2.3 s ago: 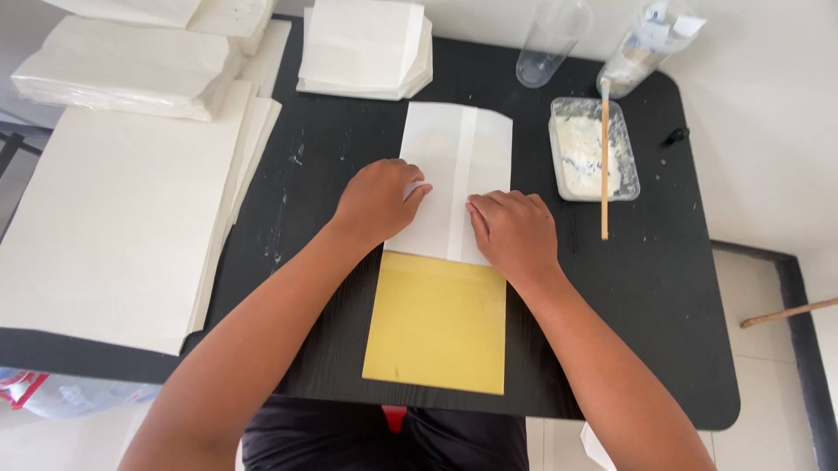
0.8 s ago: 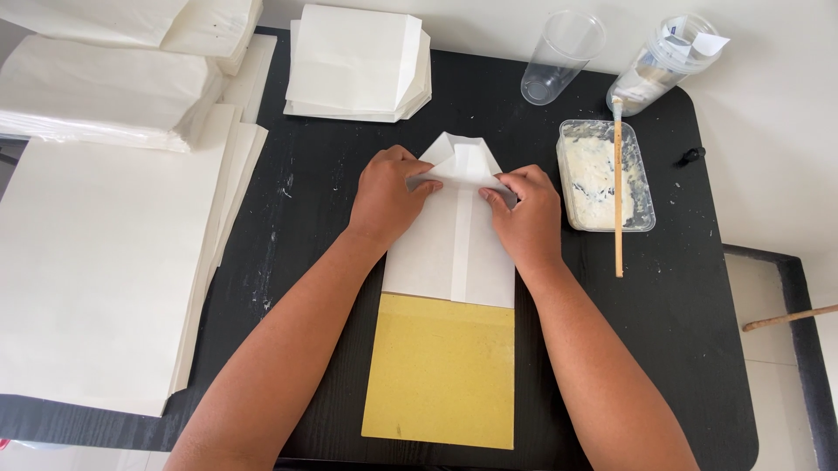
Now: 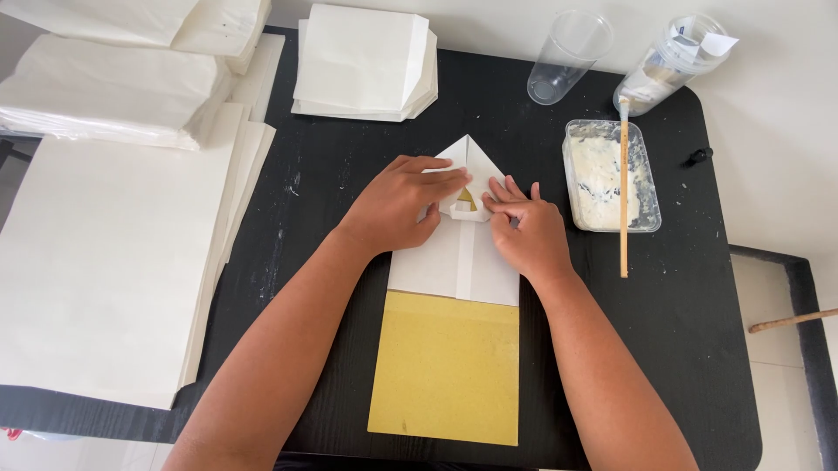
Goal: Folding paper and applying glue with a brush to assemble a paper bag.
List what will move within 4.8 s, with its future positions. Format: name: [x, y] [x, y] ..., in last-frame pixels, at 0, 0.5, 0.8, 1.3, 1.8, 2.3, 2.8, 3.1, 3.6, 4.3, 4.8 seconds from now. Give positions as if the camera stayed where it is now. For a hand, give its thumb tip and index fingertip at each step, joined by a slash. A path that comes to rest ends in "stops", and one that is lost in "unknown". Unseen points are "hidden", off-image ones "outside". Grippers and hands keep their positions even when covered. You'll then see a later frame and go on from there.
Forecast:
white paper bag: [457, 226] [458, 226] [458, 228] [467, 230] [467, 234] [471, 244] [469, 247] [464, 235] [463, 230] [464, 224] [460, 223]
left hand: [436, 204]/[469, 180] [445, 210]/[453, 209] [445, 213]/[451, 212] [488, 223]/[473, 210] [488, 224]/[473, 227] [495, 217]/[477, 213] [490, 215]/[469, 230] [477, 198]/[464, 161] [470, 222]/[471, 183] [451, 254]/[461, 238] [442, 210]/[453, 202]
right hand: [500, 219]/[480, 195] [504, 218]/[481, 195] [504, 216]/[482, 193] [514, 209]/[498, 172] [510, 206]/[505, 170] [513, 197]/[505, 163] [502, 194]/[502, 167] [496, 197]/[499, 170] [476, 197]/[481, 166] [461, 211]/[478, 171] [448, 232]/[479, 170]

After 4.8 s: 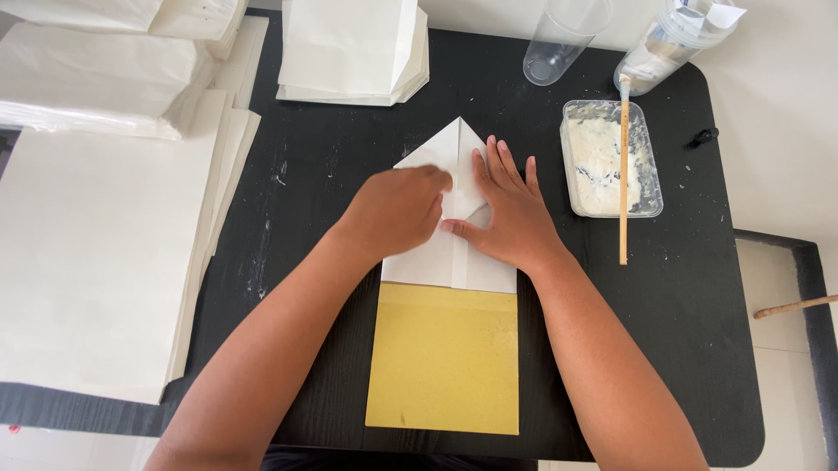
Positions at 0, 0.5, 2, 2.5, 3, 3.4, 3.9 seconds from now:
left hand: [433, 198]/[445, 189] [473, 215]/[485, 137] [450, 226]/[456, 185] [480, 169]/[475, 122] [449, 230]/[462, 203] [426, 216]/[440, 202] [426, 209]/[439, 196]
right hand: [440, 220]/[472, 156] [446, 208]/[479, 154] [442, 220]/[477, 160] [444, 221]/[476, 161] [489, 204]/[477, 158] [487, 213]/[456, 186] [464, 220]/[459, 221]

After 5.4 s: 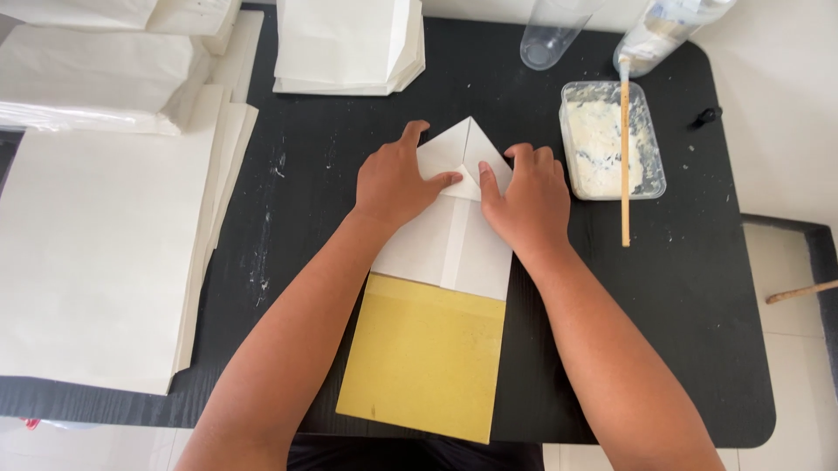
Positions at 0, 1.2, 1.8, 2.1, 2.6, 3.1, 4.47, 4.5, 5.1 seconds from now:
white paper bag: [449, 215] [450, 192] [442, 191] [452, 183] [450, 188] [438, 201] [466, 208] [464, 207] [460, 212]
yellow cardboard template: [424, 356] [445, 349] [429, 351] [432, 336] [435, 339] [444, 359] [474, 369] [474, 368] [483, 373]
left hand: [457, 177]/[425, 131] [441, 164]/[408, 145] [458, 159]/[409, 103] [443, 150]/[392, 105] [438, 149]/[407, 119] [440, 152]/[407, 112] [458, 162]/[437, 144] [457, 162]/[437, 148] [491, 134]/[477, 132]
right hand: [488, 173]/[510, 160] [465, 175]/[488, 120] [454, 177]/[480, 120] [468, 164]/[498, 114] [463, 165]/[490, 115] [454, 185]/[471, 128] [472, 164]/[500, 170] [473, 164]/[501, 171] [469, 167]/[493, 168]

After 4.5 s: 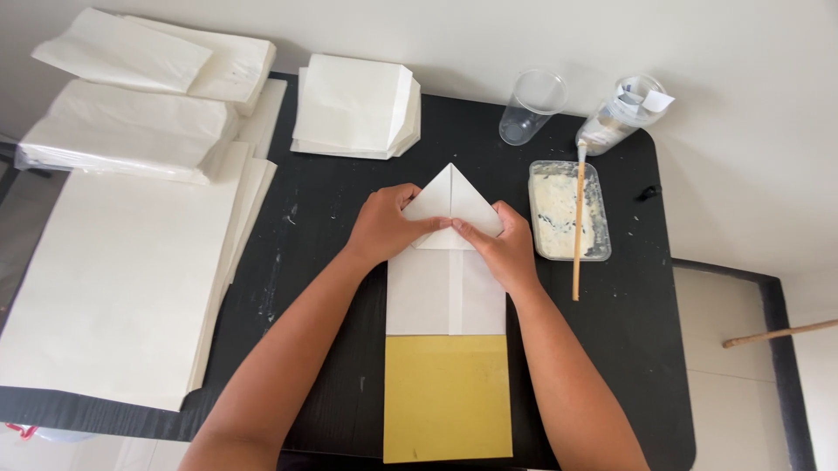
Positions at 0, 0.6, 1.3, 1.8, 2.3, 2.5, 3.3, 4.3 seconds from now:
white paper bag: [446, 258] [443, 263] [451, 258] [451, 262] [450, 266] [453, 263] [453, 260] [428, 283]
yellow cardboard template: [448, 396] [455, 401] [462, 394] [466, 390] [465, 393] [464, 390] [457, 387] [453, 404]
left hand: [443, 223]/[426, 208] [470, 206]/[459, 200] [446, 197]/[446, 191] [436, 205]/[440, 190] [453, 207]/[462, 197] [458, 214]/[468, 208] [453, 220]/[450, 183] [440, 205]/[443, 204]
right hand: [456, 222]/[479, 228] [452, 226]/[472, 226] [455, 220]/[477, 224] [451, 223]/[474, 226] [448, 223]/[469, 224] [457, 219]/[477, 222] [457, 217]/[477, 222] [419, 240]/[445, 237]

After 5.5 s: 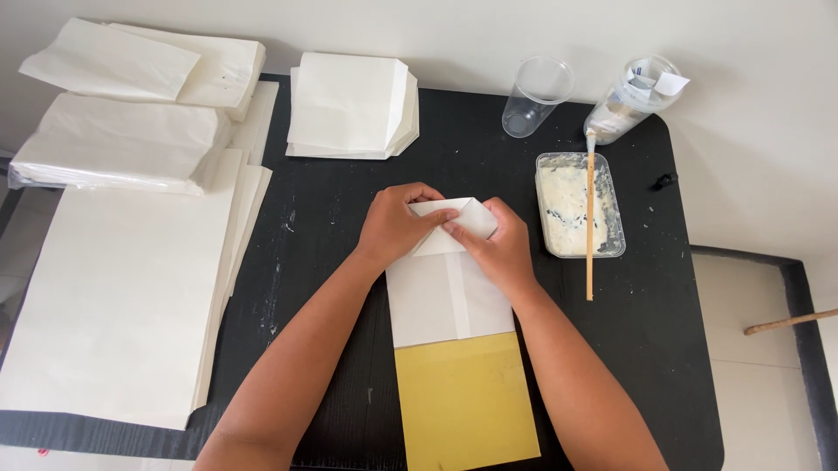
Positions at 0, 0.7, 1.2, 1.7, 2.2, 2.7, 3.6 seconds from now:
white paper bag: [448, 271] [452, 247] [448, 245] [460, 245] stops
yellow cardboard template: [465, 402] [437, 368] stops
wooden glue brush: [591, 216] [591, 216] [591, 216] [590, 209] [605, 208] [639, 240] [702, 217]
left hand: [452, 212]/[445, 199] [450, 229]/[448, 221] [447, 226]/[446, 221] [454, 229]/[457, 212] stops
right hand: [445, 222]/[472, 223] [478, 210]/[486, 191] [457, 224]/[462, 208] [586, 211]/[606, 197] [595, 223]/[604, 173] [630, 225]/[607, 207] [621, 201]/[639, 200]

